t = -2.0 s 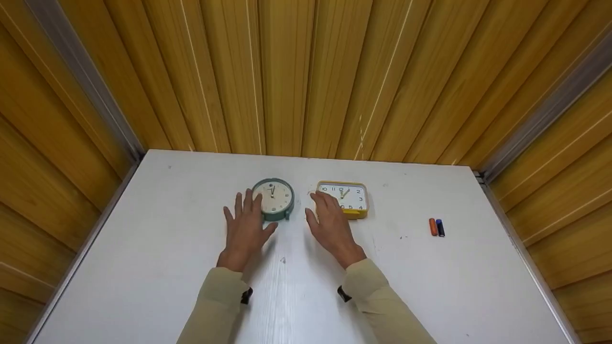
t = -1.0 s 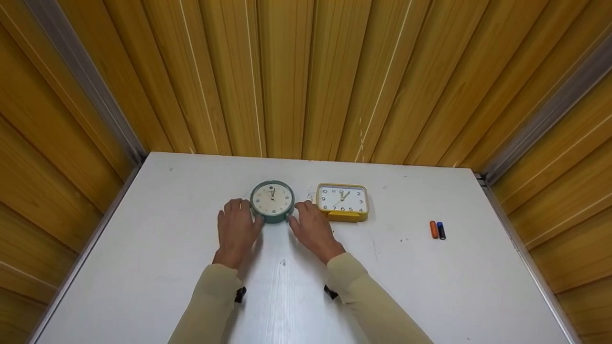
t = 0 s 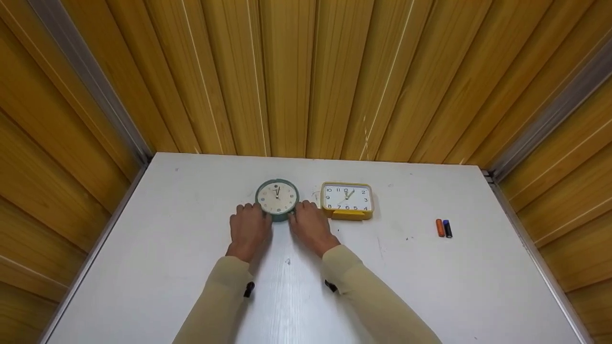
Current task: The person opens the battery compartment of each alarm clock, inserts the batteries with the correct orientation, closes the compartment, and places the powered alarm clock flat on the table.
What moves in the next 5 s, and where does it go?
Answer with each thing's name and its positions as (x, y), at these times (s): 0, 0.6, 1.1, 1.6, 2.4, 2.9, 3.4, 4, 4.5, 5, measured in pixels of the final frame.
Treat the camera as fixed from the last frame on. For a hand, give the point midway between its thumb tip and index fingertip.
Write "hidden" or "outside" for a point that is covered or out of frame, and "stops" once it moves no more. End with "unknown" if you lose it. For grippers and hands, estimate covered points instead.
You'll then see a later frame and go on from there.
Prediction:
round green alarm clock: (277, 200) (278, 200) (278, 205) (282, 213) (293, 226) (304, 235) (314, 243) (319, 243) (323, 238) (325, 242)
left hand: (267, 215) (269, 217) (269, 224) (275, 232) (289, 247) (302, 259) (318, 271) (329, 274) (333, 270) (309, 235)
right hand: (298, 214) (297, 214) (296, 221) (301, 229) (315, 243) (327, 252) (341, 257) (349, 254) (351, 249) (354, 250)

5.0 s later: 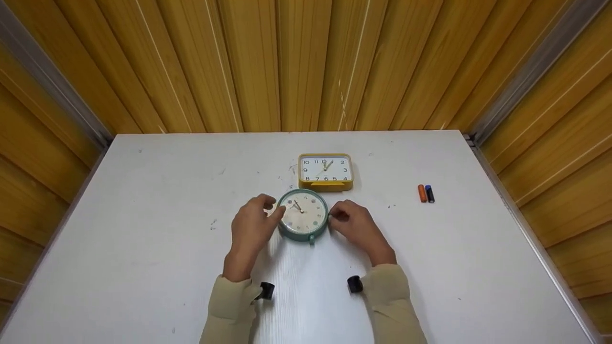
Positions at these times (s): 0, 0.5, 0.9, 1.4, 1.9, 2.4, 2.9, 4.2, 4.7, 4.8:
left hand: (286, 209) (289, 226) (287, 228) (287, 228) (287, 228) (290, 222) (289, 215) (284, 215) stops

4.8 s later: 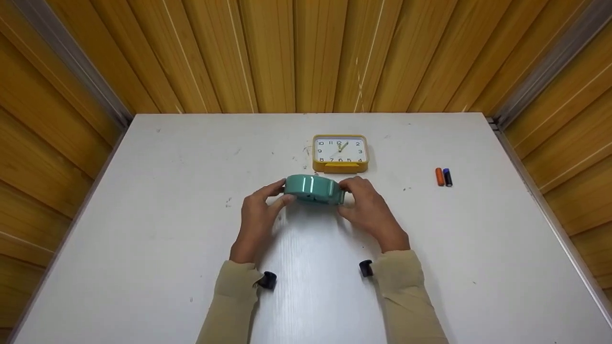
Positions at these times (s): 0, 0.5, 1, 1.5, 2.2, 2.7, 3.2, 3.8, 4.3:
round green alarm clock: (314, 189) (312, 191) (313, 193) (316, 192) (317, 206) stops
left hand: (294, 192) (294, 191) (296, 192) (298, 191) (300, 202) stops
right hand: (342, 201) (343, 203) (343, 203) (346, 203) (346, 216) (346, 217) (347, 213) (347, 203) (339, 203)

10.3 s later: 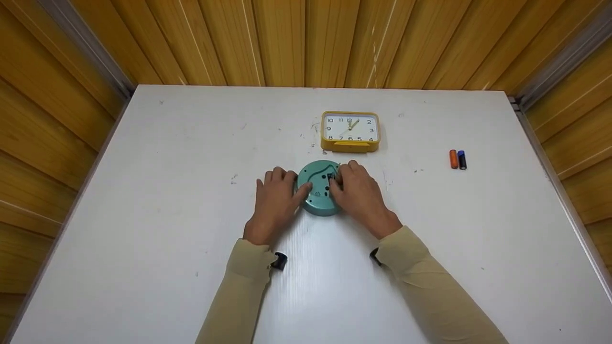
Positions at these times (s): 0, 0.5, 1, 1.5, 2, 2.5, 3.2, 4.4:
green battery cover: hidden hidden (341, 171) (353, 167) (369, 164) (385, 161) (403, 159) (406, 159)
right hand: (340, 185) (337, 185) (346, 179) (362, 171) (378, 166) (394, 164) (412, 163) (414, 164)

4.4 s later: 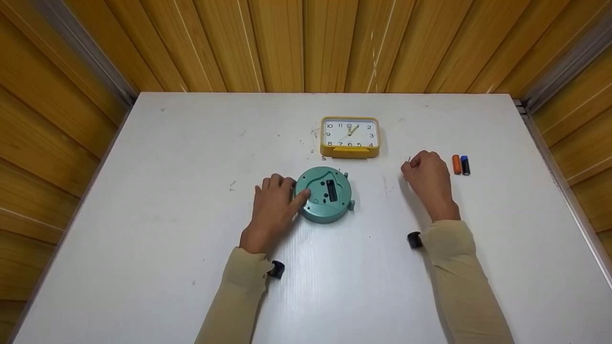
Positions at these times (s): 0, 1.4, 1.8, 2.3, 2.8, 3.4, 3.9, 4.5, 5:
right hand: (415, 170) (409, 173) (410, 175) (408, 174) (421, 170) (440, 162) (452, 161) (461, 161) (461, 163)

